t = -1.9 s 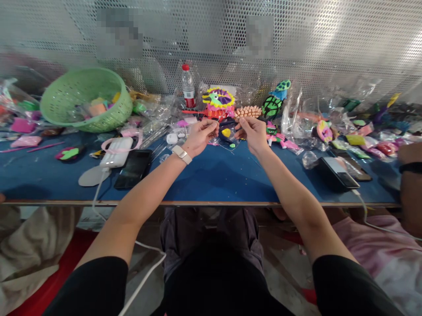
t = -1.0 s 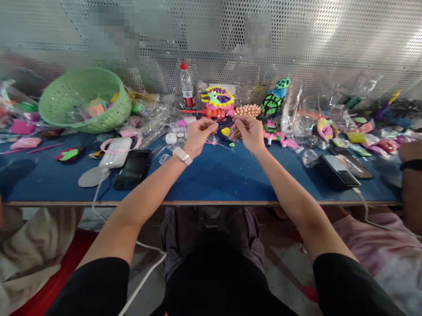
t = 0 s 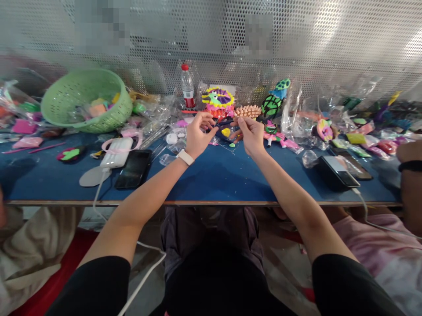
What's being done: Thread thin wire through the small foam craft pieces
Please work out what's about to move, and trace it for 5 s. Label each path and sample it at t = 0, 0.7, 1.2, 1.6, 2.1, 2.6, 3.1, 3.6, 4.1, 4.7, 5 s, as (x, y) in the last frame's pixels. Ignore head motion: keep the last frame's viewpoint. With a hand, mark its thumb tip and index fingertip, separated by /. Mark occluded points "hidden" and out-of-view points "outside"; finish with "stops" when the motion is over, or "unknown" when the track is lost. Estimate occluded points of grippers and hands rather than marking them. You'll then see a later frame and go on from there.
left hand: (220, 127)/(213, 119) (219, 125)/(212, 128) (219, 125)/(211, 132) (220, 118)/(212, 131) (221, 122)/(211, 130) (221, 122)/(214, 130) (223, 122)/(221, 129) (221, 127)/(220, 129) (226, 127)/(219, 130) (225, 124)/(217, 133) (227, 124)/(218, 133)
right hand: (238, 115)/(231, 121) (234, 118)/(227, 122) (237, 117)/(229, 122) (238, 115)/(231, 121) (238, 115)/(230, 122) (229, 120)/(231, 125) (227, 121)/(230, 126) (225, 123)/(229, 128) (225, 126)/(229, 132) stops

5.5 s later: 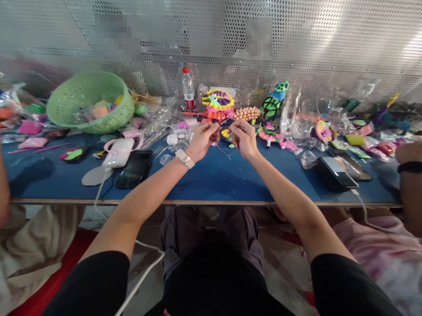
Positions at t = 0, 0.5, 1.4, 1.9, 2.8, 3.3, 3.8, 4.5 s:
thin silver wire: (225, 125) (224, 125) (217, 115) (228, 82) (221, 84) (222, 78) (216, 76) (224, 71)
left hand: (224, 120)/(217, 131) (225, 123)/(215, 130) (224, 118)/(212, 118) (230, 82)/(221, 82) (225, 82)/(214, 81) (229, 78)/(217, 79) (223, 67)/(210, 82) (219, 71)/(227, 67)
right hand: (229, 123)/(232, 131) (229, 122)/(231, 130) (222, 115)/(225, 108) (226, 86)/(231, 76) (217, 95)/(223, 91) (217, 83)/(224, 87) (212, 81)/(217, 85) (220, 77)/(222, 78)

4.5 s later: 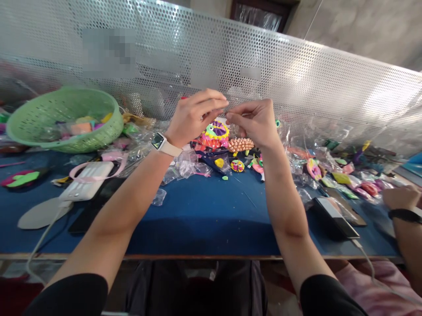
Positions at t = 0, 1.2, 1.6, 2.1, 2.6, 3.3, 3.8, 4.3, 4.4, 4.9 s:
left hand: (221, 110)/(230, 108) (223, 111)/(220, 114) (222, 103)/(214, 109) (215, 107)/(218, 104) (216, 107)/(220, 107) (221, 110)/(218, 110) (218, 106)/(219, 110) (221, 112)/(215, 119) (220, 112)/(214, 120) (217, 105)/(218, 107)
right hand: (222, 116)/(224, 116) (222, 111)/(226, 115) (218, 111)/(222, 116) (221, 105)/(224, 112) (220, 108)/(224, 114) (221, 107)/(224, 115) (223, 109)/(224, 114) (222, 114)/(225, 118) (220, 114)/(224, 119) (219, 106)/(221, 113)

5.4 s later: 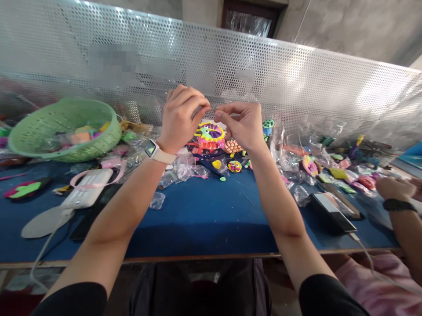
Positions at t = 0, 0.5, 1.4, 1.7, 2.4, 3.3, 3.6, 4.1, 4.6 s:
thin silver wire: (212, 110) (216, 114) (215, 113) (213, 100) (216, 103) (216, 111) stops
left hand: (210, 105)/(208, 109) (216, 113)/(213, 117) (217, 109)/(212, 121) (203, 92)/(203, 104) (213, 114)/(210, 108) (222, 116)/(207, 118) (221, 120)/(212, 117) (218, 117)/(214, 119) (222, 118)/(213, 121)
right hand: (211, 112)/(213, 115) (210, 115)/(215, 119) (212, 117)/(217, 114) (218, 117)/(221, 105) (218, 112)/(218, 107) (219, 107)/(222, 94) (214, 114)/(212, 104) (214, 112)/(215, 99) (214, 112)/(211, 116)

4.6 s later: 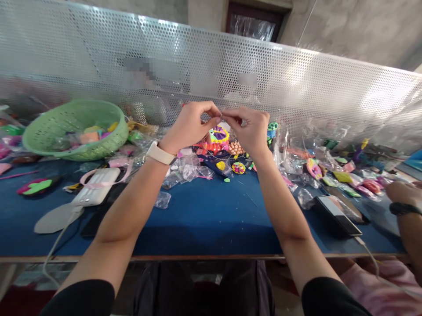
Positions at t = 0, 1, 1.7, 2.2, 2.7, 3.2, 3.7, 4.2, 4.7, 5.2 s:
right hand: (221, 114)/(218, 118) (223, 115)/(218, 116) (228, 117)/(216, 111) (226, 115)/(218, 108) (223, 120)/(217, 110) (220, 120)/(220, 123) (215, 123)/(225, 127) (218, 115)/(224, 122) (217, 111)/(224, 121) (222, 109)/(224, 112)

